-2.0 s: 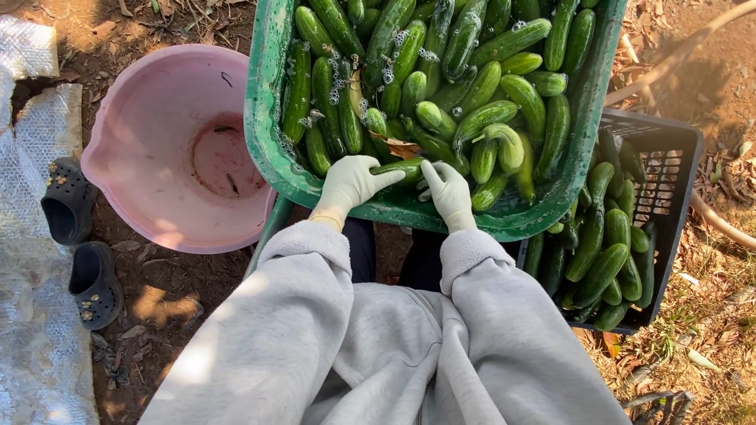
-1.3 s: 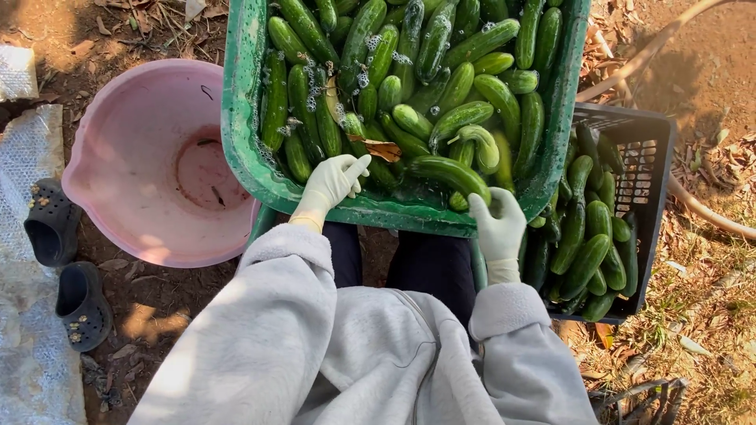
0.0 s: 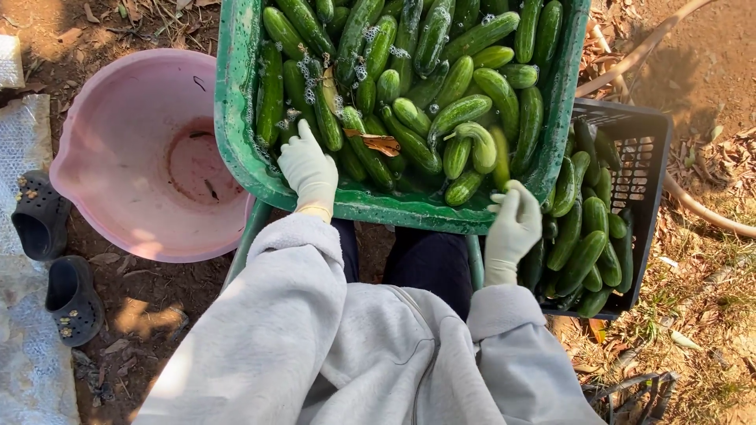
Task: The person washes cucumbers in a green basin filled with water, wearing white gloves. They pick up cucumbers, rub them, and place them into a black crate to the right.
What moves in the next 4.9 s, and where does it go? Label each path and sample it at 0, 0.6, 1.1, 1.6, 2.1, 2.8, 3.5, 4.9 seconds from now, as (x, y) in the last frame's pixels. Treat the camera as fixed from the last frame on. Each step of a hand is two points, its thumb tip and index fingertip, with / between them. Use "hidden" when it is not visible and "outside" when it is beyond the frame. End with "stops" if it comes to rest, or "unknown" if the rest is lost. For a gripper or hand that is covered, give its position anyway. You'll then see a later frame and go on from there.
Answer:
green cucumber: (367, 151) (367, 151) (377, 174) (375, 169) (372, 178) (371, 178) (377, 171) (380, 165)
left hand: (326, 157)/(301, 123) (343, 165)/(335, 128) (369, 184)/(365, 158) (382, 185)/(360, 143) (376, 168)/(353, 153) (371, 187)/(356, 167) (376, 170)/(354, 161) (377, 162)/(357, 163)
right hand: (514, 190)/(513, 179) (376, 187)/(394, 174) (403, 171)/(397, 182) (394, 163)/(404, 164) (393, 166)/(401, 171) (380, 170)/(398, 163) (398, 170)/(405, 161) (395, 166)/(412, 143)

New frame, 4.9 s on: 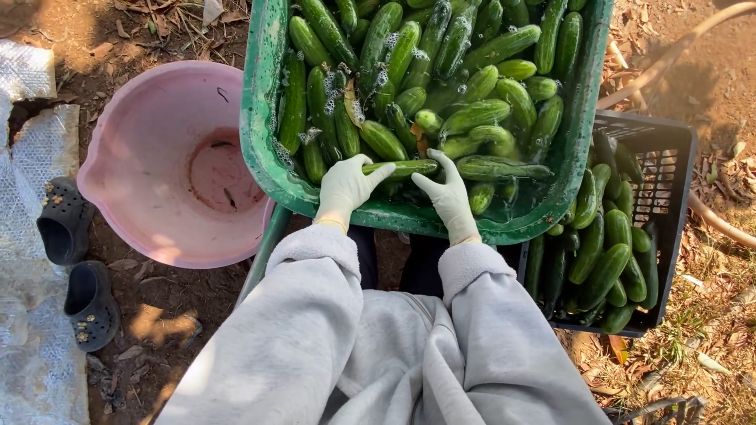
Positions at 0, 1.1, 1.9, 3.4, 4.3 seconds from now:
left hand: (396, 167)/(375, 168) (390, 162)/(371, 161) (396, 168)/(373, 168) (398, 186)/(374, 161) (395, 175)/(372, 167)
right hand: (412, 171)/(430, 149) (404, 176)/(421, 173) (410, 167)/(428, 156) (423, 167)/(426, 163) (420, 180)/(426, 162)

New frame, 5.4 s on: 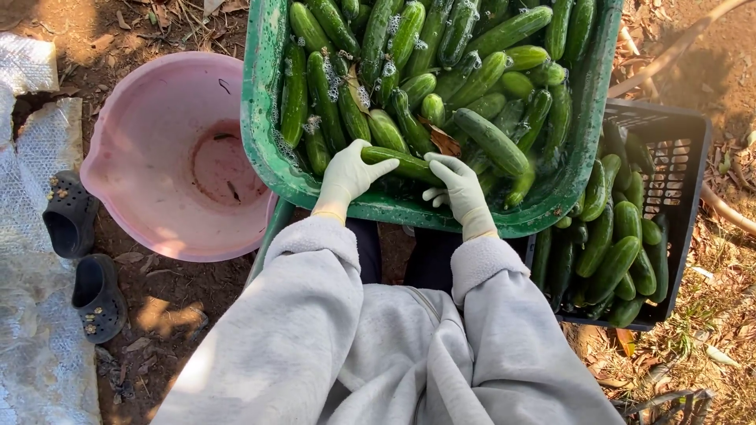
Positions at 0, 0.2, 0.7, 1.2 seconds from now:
left hand: (400, 163)/(375, 154) (395, 167)/(371, 151) (394, 181)/(374, 145) (401, 191)/(385, 158)
right hand: (429, 162)/(427, 155) (422, 168)/(425, 154) (416, 169)/(415, 164) (419, 156)/(420, 175)

